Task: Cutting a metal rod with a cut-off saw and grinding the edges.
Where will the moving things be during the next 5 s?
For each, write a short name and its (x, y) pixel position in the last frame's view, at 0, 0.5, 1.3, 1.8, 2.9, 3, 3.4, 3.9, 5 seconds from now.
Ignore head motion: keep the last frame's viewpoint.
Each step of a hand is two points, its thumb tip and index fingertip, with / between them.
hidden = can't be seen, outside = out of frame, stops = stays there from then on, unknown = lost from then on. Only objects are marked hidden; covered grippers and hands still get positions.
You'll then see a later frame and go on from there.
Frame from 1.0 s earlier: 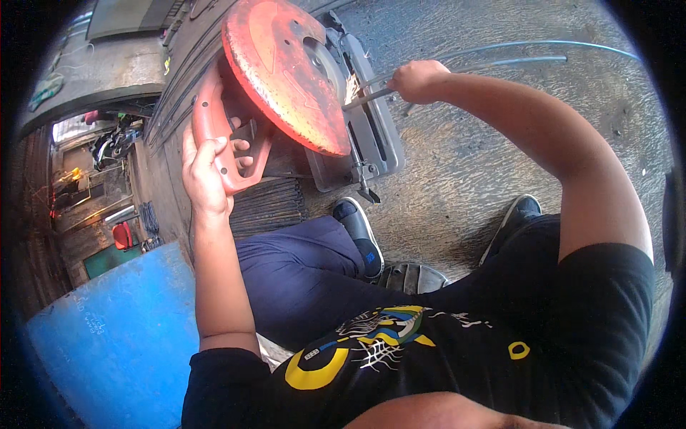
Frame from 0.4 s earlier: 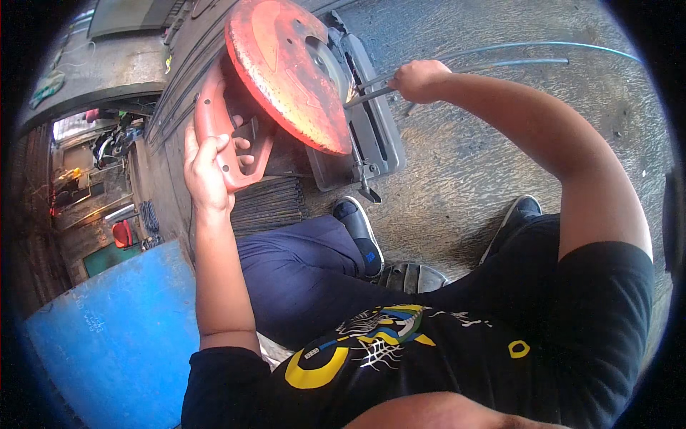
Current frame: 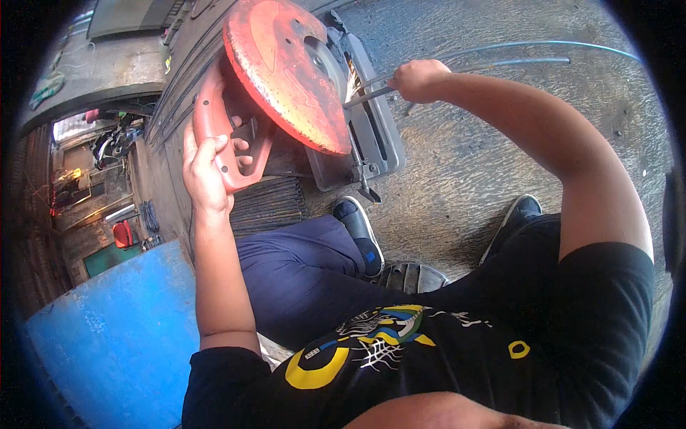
short metal rod: (438, 76) (438, 76) (437, 73) (437, 76) (303, 156) (249, 240) (218, 320) (286, 150) (282, 110)
red cut-off saw head with handle: (274, 85) (273, 85) (275, 88) (275, 87) (243, 79) stops
left hand: (221, 137)/(212, 106) (221, 137)/(212, 107) (221, 137)/(213, 107) (221, 137)/(214, 107) (194, 205)/(186, 149) (187, 272)/(184, 212) (155, 320)/(160, 290) (130, 329)/(125, 290) (259, 150)/(267, 139)
right hand: (393, 85)/(403, 85) (392, 84)/(401, 85) (391, 82)/(402, 83) (394, 82)/(405, 84) (263, 82)/(307, 153) (228, 151)/(265, 210) (298, 300)/(317, 253) (316, 203)/(328, 189) (341, 157)/(361, 137)

